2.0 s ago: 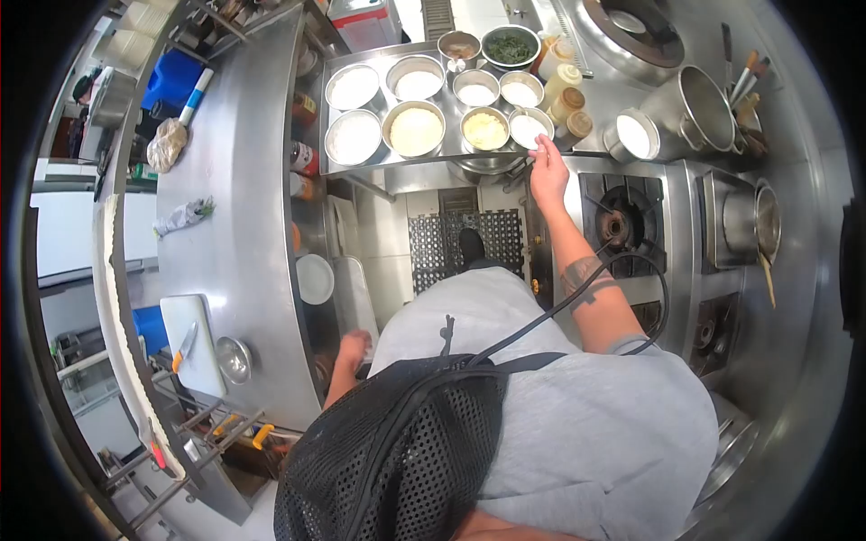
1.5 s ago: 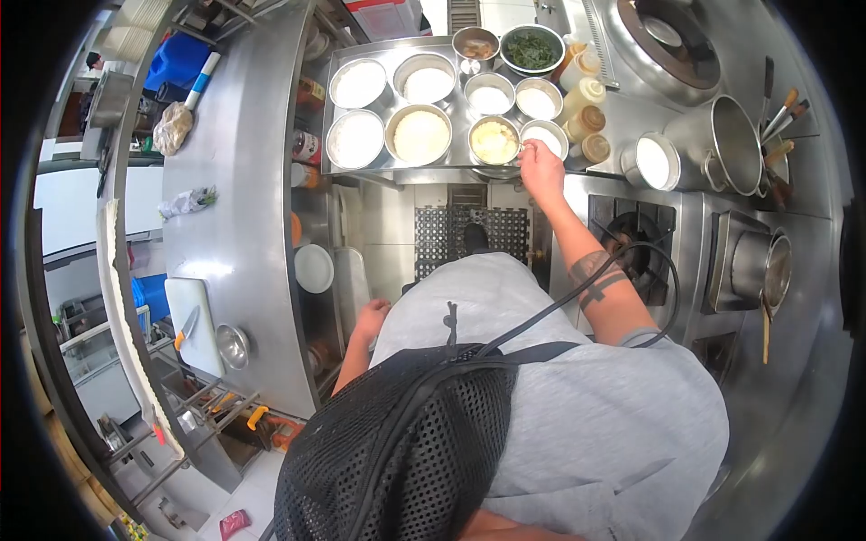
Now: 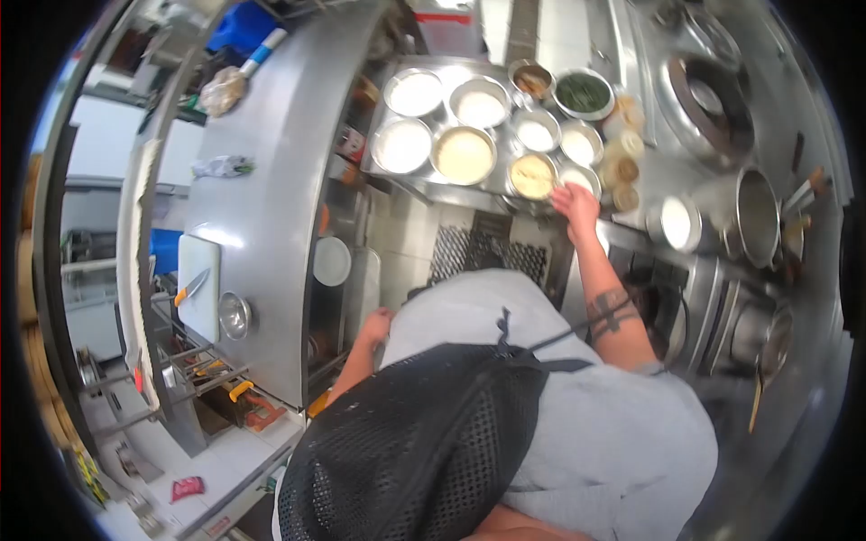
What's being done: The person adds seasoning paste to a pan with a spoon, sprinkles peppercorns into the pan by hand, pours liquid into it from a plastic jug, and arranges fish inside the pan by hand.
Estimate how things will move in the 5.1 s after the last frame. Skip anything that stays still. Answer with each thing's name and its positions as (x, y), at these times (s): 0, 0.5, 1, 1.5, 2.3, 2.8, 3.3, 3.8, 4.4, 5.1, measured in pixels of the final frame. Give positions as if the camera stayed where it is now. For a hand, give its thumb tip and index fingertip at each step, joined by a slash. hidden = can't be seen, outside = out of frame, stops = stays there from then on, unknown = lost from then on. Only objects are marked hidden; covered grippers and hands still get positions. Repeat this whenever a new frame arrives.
metal spoon: (540, 183) (546, 178) (545, 184) (560, 262) outside outside outside (531, 539) (519, 401) (542, 189)
left hand: (393, 313)/(393, 315) (393, 307)/(395, 307) (384, 301)/(385, 302) (361, 328)/(362, 330) (443, 364)/(438, 364) (457, 479)/(461, 471) (441, 437)/(437, 435) (437, 424)/(438, 417) (356, 345)/(360, 345) (369, 355)/(372, 358)
right hand: (570, 184)/(565, 183) (577, 189)/(569, 185) (575, 201)/(569, 195) (581, 297)/(576, 286) outside outside outside outside (534, 433)/(535, 422) (558, 197)/(557, 192)

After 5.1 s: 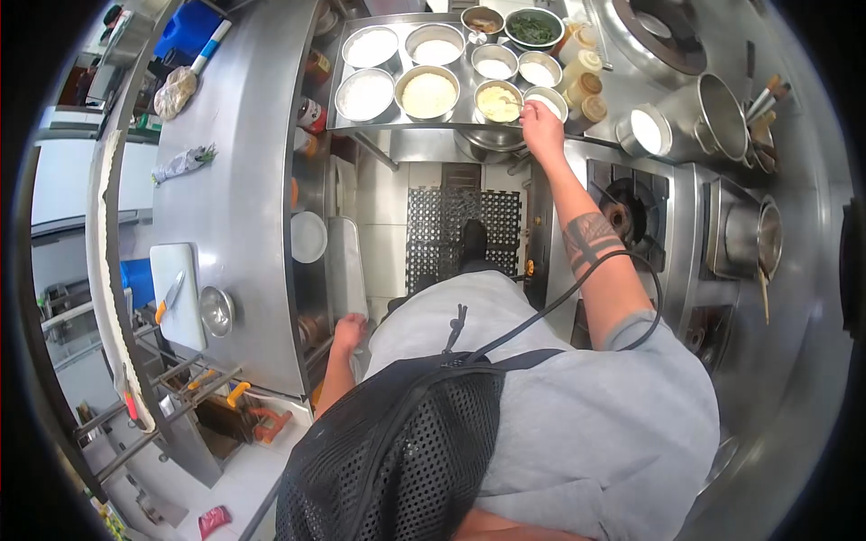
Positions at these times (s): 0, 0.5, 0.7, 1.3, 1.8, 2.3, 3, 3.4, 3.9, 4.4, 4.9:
metal spoon: (513, 104) (514, 101) (527, 103) (578, 388) (534, 505) (544, 539) (550, 386) (521, 255) (506, 118) (508, 103) (510, 108)
left hand: (364, 320)/(367, 322) (380, 312)/(378, 312) (368, 306)/(368, 308) (361, 290)/(361, 284) (430, 348)/(430, 346) (407, 388)/(411, 381) (385, 357)/(385, 352) (336, 332)/(339, 329) (372, 363)/(373, 365) (399, 360)/(397, 361) (402, 358)/(398, 356)
right hand: (530, 107)/(527, 106) (540, 97)/(535, 97) (570, 116)/(561, 112) (577, 425)/(576, 415) (516, 522)/(521, 516) outside (559, 422)/(559, 412) (541, 289)/(539, 275) (522, 129)/(517, 121) (523, 108)/(519, 105) (520, 111)/(520, 111)

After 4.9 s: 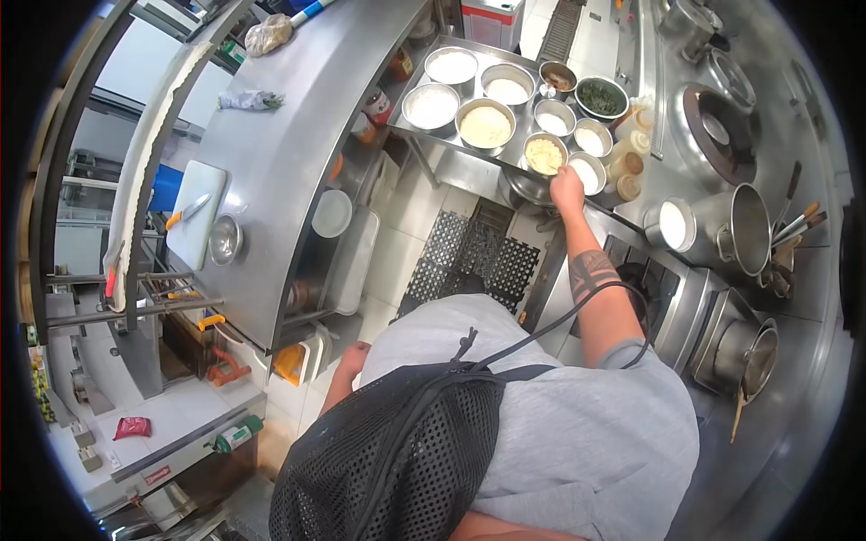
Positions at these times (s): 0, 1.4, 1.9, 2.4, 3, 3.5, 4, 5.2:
left hand: (371, 349)/(369, 347) (366, 341)/(369, 344) (362, 311)/(364, 313) (342, 224)/(346, 225) (396, 239)/(394, 243) (405, 239)/(403, 245) (393, 219)/(390, 227) (420, 286)/(420, 289)
right hand: (560, 168)/(561, 168) (506, 263)/(511, 267) (487, 264)/(494, 267) (491, 177)/(494, 187) (500, 82)/(505, 91) (498, 71)/(500, 74) (543, 76)/(546, 69) (423, 99)/(419, 99)

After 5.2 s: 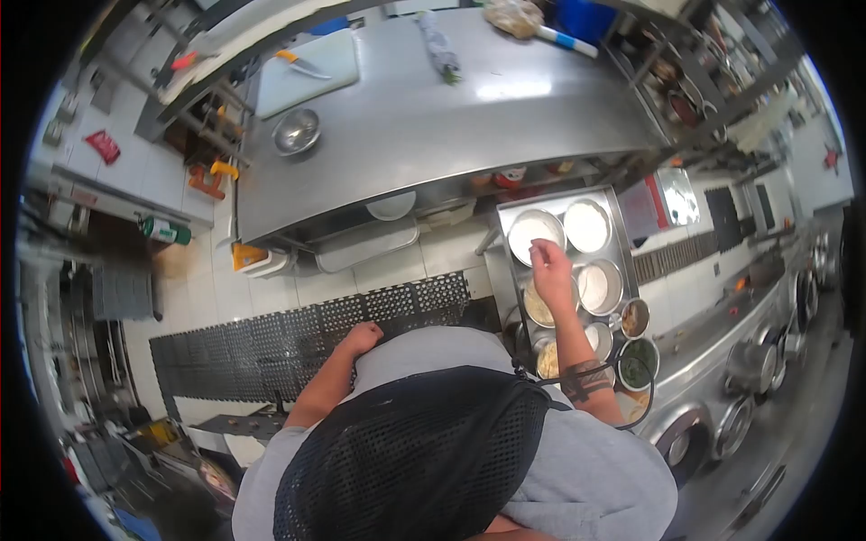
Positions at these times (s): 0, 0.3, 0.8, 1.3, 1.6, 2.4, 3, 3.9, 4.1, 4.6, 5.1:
left hand: (381, 335)/(380, 334) (339, 357)/(343, 358) (289, 401)/(293, 400) (262, 395)/(266, 395) (222, 395)/(223, 396) (159, 323)/(160, 325) (161, 213)/(165, 215) (227, 67)/(230, 70) (233, 81)/(234, 84) (248, 72)/(247, 75) (310, 23)/(309, 26)
right hand: (535, 250)/(534, 243) (411, 295)/(412, 289) (343, 333)/(349, 330) (285, 301)/(290, 296) (200, 286)/(205, 284) (213, 279)/(219, 281) (201, 171)/(204, 175) (208, 120)/(210, 124) (225, 84)/(227, 90) (273, 49)/(276, 54) (296, 67)/(298, 71)

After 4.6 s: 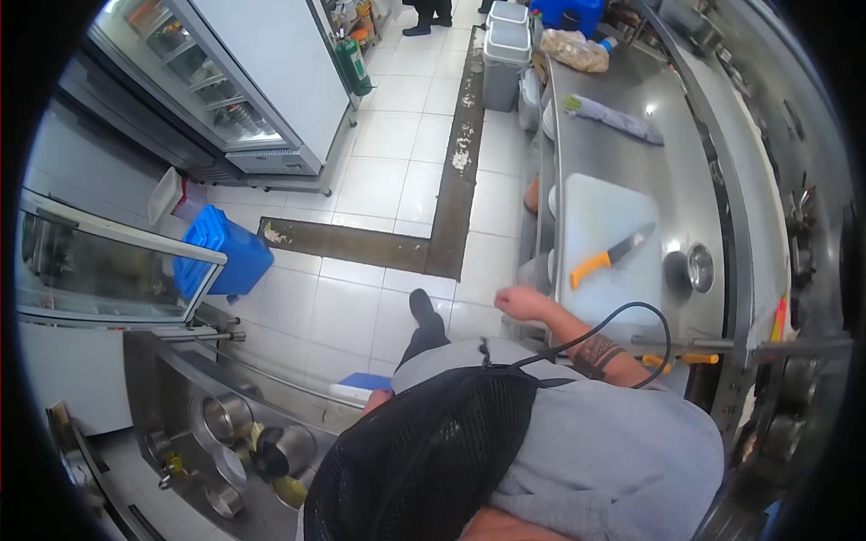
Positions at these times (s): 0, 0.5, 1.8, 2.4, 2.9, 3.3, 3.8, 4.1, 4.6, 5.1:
left hand: (393, 390)/(393, 393) (341, 256)/(342, 260) (354, 82)/(352, 87) (379, 42)/(378, 48) (394, 17)/(392, 20) outside outside outside outside outside
right hand: (497, 307)/(499, 306) (506, 289)/(507, 289) (477, 84)/(477, 89) (480, 31)/(481, 34) (477, 16)/(480, 20) (474, 11)/(473, 13) outside outside outside (617, 35)/(611, 42)

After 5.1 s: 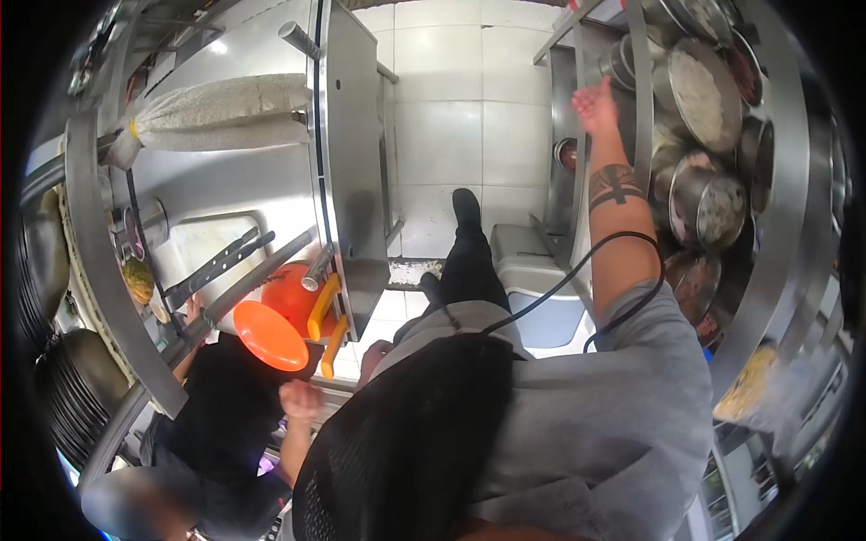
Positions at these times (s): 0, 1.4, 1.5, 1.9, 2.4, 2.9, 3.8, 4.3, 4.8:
clear plastic jug: (620, 65) (456, 326) (441, 378) (447, 412) (530, 454) (584, 481) (671, 457) (714, 445) (743, 421)
left hand: (359, 350)/(352, 341) (405, 342)/(411, 335) (403, 345)/(414, 340) (415, 371)/(431, 372) (533, 438)/(533, 426) (599, 469)/(594, 462) (682, 452)/(675, 445) (732, 425)/(721, 432) (752, 406)/(746, 408)
right hand: (606, 77)/(592, 87) (485, 324)/(490, 325) (471, 371)/(475, 368) (469, 417)/(471, 415) (542, 448)/(542, 446) (584, 478)/(585, 476) (661, 457)/(657, 454) (709, 442)/(711, 439) (740, 417)/(740, 417)

